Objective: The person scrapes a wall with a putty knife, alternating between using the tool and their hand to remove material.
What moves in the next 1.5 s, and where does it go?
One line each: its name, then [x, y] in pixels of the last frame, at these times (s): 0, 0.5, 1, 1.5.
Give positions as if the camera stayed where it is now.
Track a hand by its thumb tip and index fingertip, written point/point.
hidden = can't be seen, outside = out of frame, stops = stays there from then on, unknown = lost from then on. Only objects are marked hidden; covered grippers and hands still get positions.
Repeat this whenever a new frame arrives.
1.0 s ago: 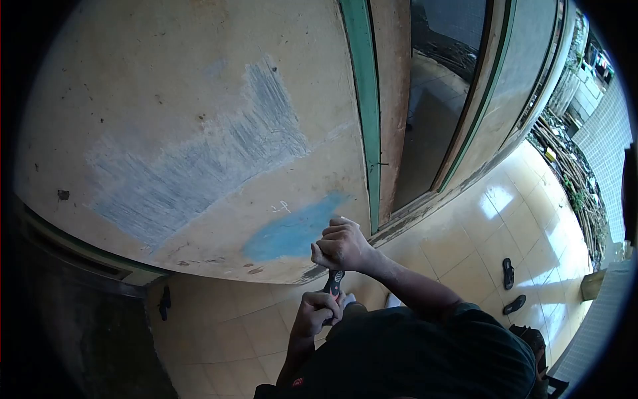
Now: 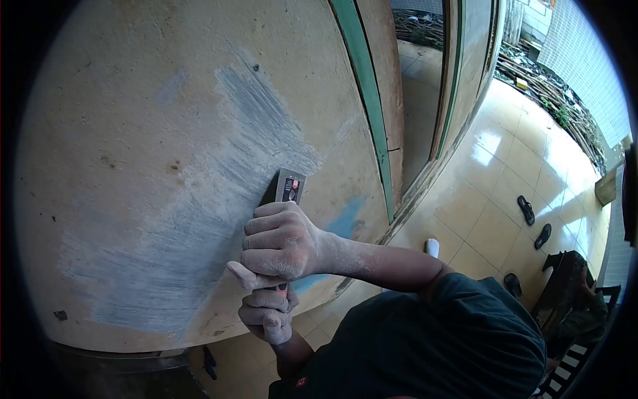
putty knife with black and red handle: [283, 249] [293, 247] [288, 253] [300, 253]
left hand: [273, 319]/[279, 320] [283, 331]/[293, 321] [287, 302]/[294, 310] [305, 297]/[307, 305]
right hand: [232, 254]/[273, 256] [272, 256]/[290, 240] [252, 230]/[280, 224] [256, 234]/[289, 233]

